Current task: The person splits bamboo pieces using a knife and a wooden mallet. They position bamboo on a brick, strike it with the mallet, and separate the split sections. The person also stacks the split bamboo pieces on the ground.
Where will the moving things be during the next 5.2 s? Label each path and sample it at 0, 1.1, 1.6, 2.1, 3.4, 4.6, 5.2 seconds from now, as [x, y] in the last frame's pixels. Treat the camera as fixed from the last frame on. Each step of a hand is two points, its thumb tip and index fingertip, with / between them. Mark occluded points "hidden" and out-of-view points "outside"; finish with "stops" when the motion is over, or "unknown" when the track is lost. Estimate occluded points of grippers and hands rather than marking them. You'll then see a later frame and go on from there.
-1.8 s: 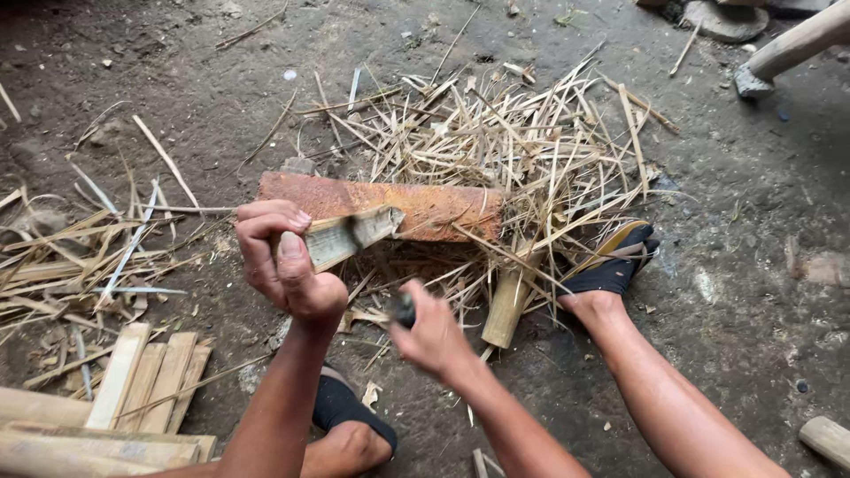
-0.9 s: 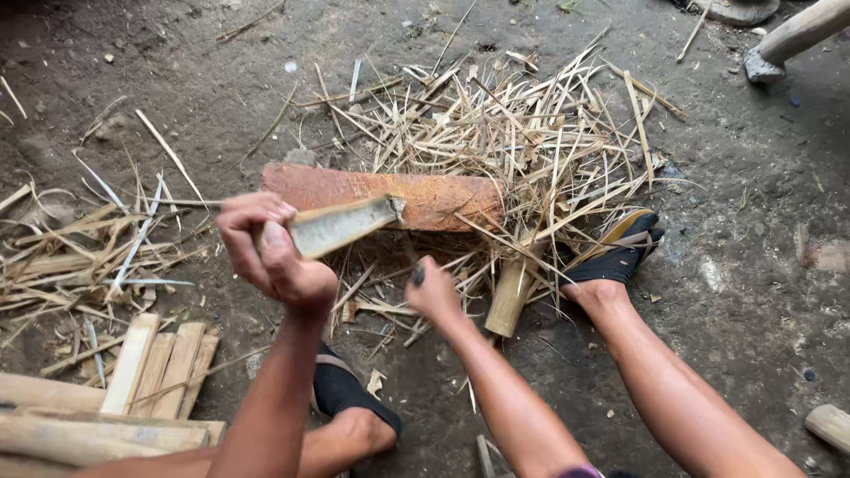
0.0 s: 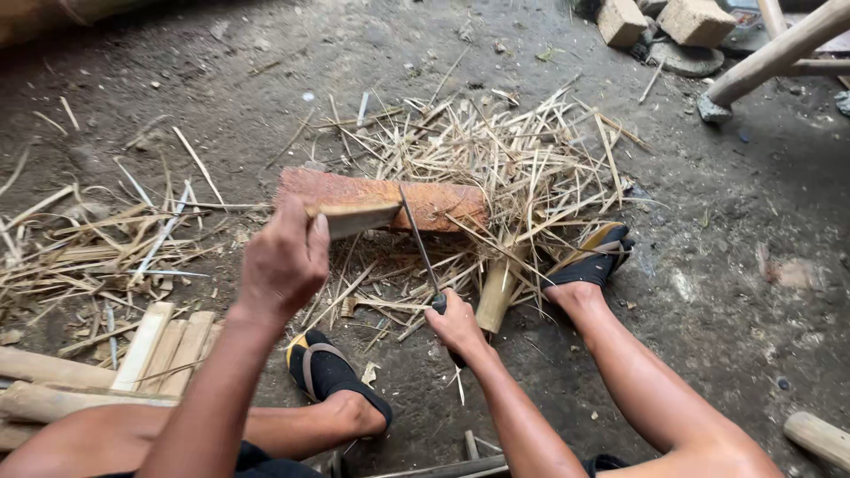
long knife with dark handle: [426, 266] [415, 237] [428, 220] [426, 221] [429, 242] [431, 266] [433, 250]
left hand: [317, 215]/[315, 224] [306, 257]/[307, 265] [302, 259]/[300, 266] [297, 258]/[299, 260] [292, 230]/[294, 234] [334, 190]/[312, 180] [366, 195]/[329, 175]
right hand: [429, 311]/[442, 296] [437, 289]/[439, 271] [454, 264]/[458, 259] [453, 272]/[457, 265] [434, 285]/[441, 276] [433, 305]/[436, 305] [441, 290]/[442, 299]

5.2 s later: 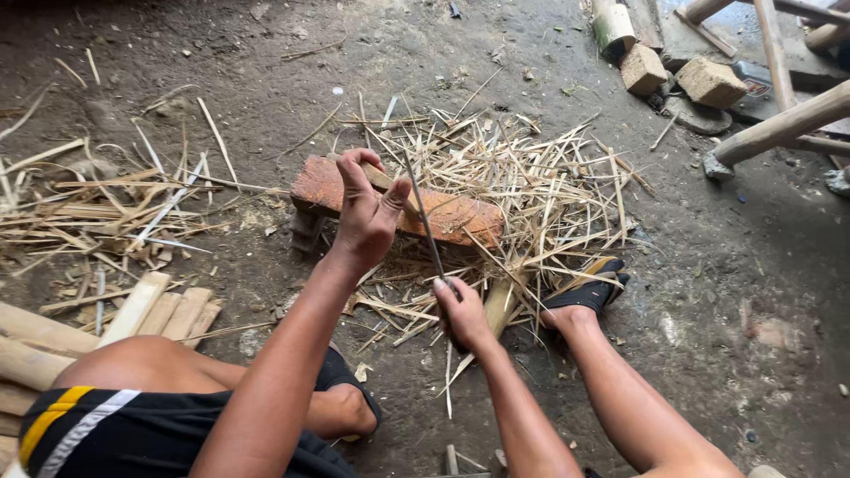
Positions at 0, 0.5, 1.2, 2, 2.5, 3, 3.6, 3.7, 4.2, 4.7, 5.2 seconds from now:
long knife with dark handle: [432, 246] [417, 195] [405, 229] [427, 234] [423, 243] [410, 222] [409, 227] [395, 220] [429, 232] [442, 238] [429, 182]
single split bamboo slat: [386, 186] [382, 157] [378, 184] [381, 173] [369, 181] [350, 176] [351, 182] [351, 176] [361, 172] [356, 170] [336, 218]
left hand: [406, 174]/[372, 154] [408, 162]/[371, 148] [377, 159]/[345, 153] [386, 158]/[352, 155] [378, 164]/[347, 155] [365, 157]/[334, 155] [348, 155]/[318, 157] [343, 154]/[313, 157] [353, 156]/[323, 155] [391, 176]/[363, 160] [355, 213]/[331, 211]
right hand: [435, 281]/[433, 291] [426, 277]/[421, 282] [421, 282]/[420, 285] [429, 272]/[430, 285] [426, 282]/[427, 289] [416, 291]/[426, 280] [419, 304]/[425, 289] [419, 304]/[426, 291] [436, 306]/[443, 295] [444, 307]/[454, 293] [462, 224]/[485, 199]

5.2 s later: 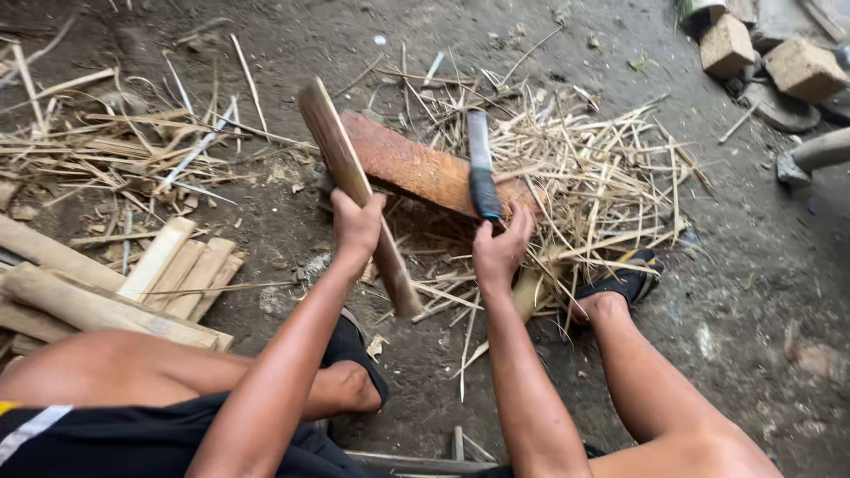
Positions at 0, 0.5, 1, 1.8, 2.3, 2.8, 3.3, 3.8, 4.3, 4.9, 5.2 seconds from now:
single split bamboo slat: [359, 197] [172, 283] [43, 256] [170, 332] [121, 324] [128, 329] outside outside outside outside outside
bunch of tan bamboo slats: [93, 299] [93, 299] [93, 299] [93, 299] [135, 380] [86, 399] outside outside outside outside outside
bunch of pale bamboo slats: [183, 270] [183, 270] [183, 270] [183, 270] [183, 270] [183, 270] [183, 270] [183, 270] [183, 270] [183, 270] [212, 300]
left hand: [379, 193]/[354, 189] [191, 298]/[178, 308] [43, 316]/outside outside [146, 405]/[150, 406] [131, 393]/[169, 384] outside outside outside [106, 370]/[33, 377] [184, 356]/[138, 362]
right hand: [487, 215]/[515, 191] [233, 385]/[245, 351] [132, 402]/[140, 339] [161, 421]/[174, 393] [167, 402]/[165, 349] [147, 423]/[178, 383] outside outside outside [183, 353]/[193, 342] [193, 336]/[207, 351]

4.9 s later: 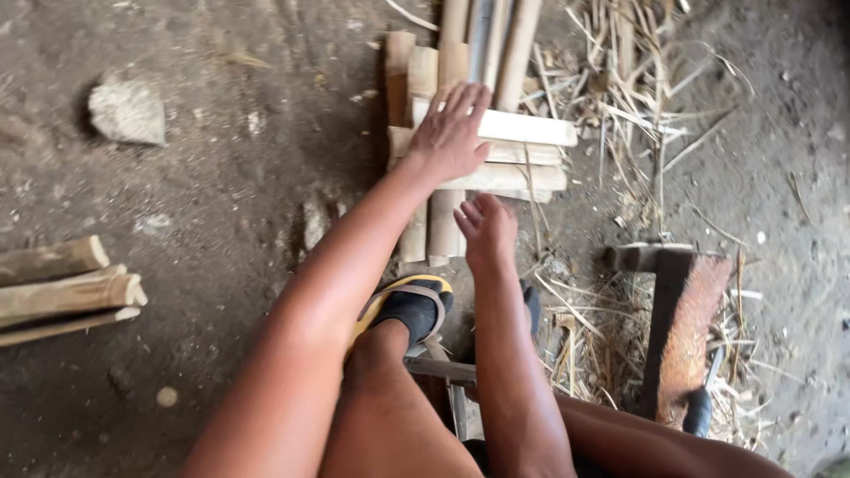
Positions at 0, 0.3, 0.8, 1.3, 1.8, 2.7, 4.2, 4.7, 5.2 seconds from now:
bunch of pale bamboo slats: [489, 153] [490, 174] [387, 187] [339, 217] [317, 211] [12, 258] [3, 283] stops
bunch of brown bamboo slats: [422, 146] [422, 146] [422, 146] [422, 146] [422, 146] [422, 146] [336, 177] [311, 203] [304, 186]
left hand: [488, 144]/[487, 88] [477, 191]/[461, 145] [373, 231]/[368, 210] [318, 246]/[329, 245] [316, 228]/[351, 220] [70, 295]/outside [344, 209]/[341, 201] [305, 221]/[326, 221] [319, 225]/[347, 220]
right hand: [487, 194]/[484, 192] [495, 195]/[469, 200] [391, 210]/[390, 198] [357, 242]/[364, 227] [318, 266]/[340, 212] [93, 320]/[102, 266] [357, 252]/[372, 224] [342, 264]/[365, 227] [328, 288]/[344, 214]

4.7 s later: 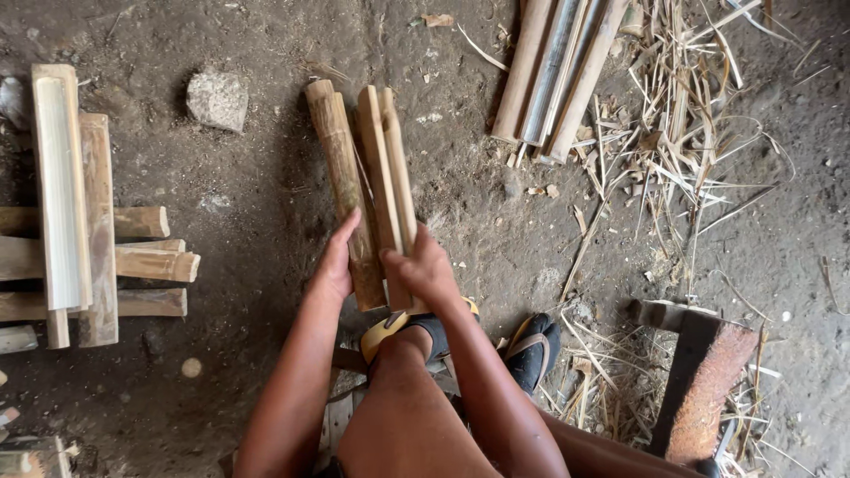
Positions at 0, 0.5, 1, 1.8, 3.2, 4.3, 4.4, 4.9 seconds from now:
bunch of brown bamboo slats: [365, 193] [366, 174] [147, 187] [30, 266] [94, 259] stops
bunch of long grey-tan bamboo slats: [560, 73] [560, 73] [560, 73] [560, 73] [566, 71] outside outside outside
left hand: [360, 207]/[375, 212] [376, 212]/[397, 214] [207, 235]/[208, 214] [99, 265]/[28, 302] [559, 98]/[513, 102] [134, 346]/[99, 335] [114, 362]/[84, 354] [139, 429]/[131, 425]
right hand: [389, 254]/[414, 223] [373, 274]/[402, 206] [233, 303]/[219, 211] [140, 267]/[95, 226] [566, 121]/[557, 133] [143, 364]/[151, 314] [119, 389]/[127, 337] outside/[105, 407]

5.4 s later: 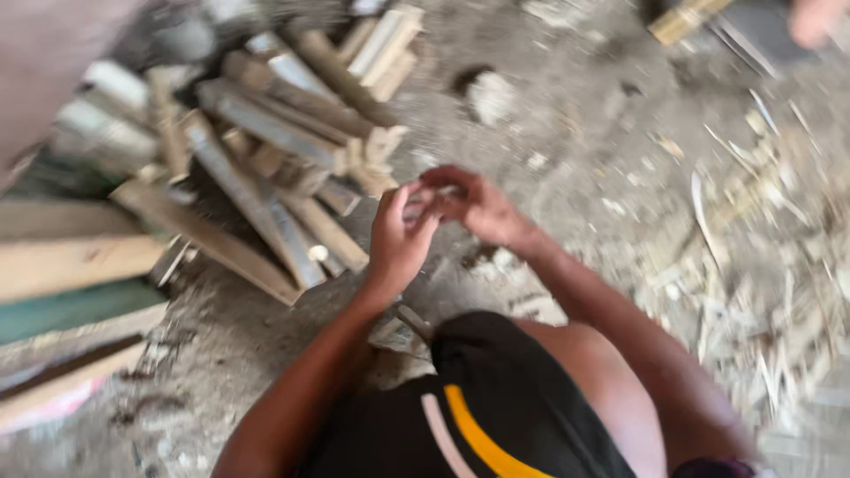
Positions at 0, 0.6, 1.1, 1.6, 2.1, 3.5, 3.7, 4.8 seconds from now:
left hand: [437, 210]/[422, 186] outside outside outside outside outside outside outside
right hand: [428, 197]/[421, 182] outside outside outside outside outside outside outside

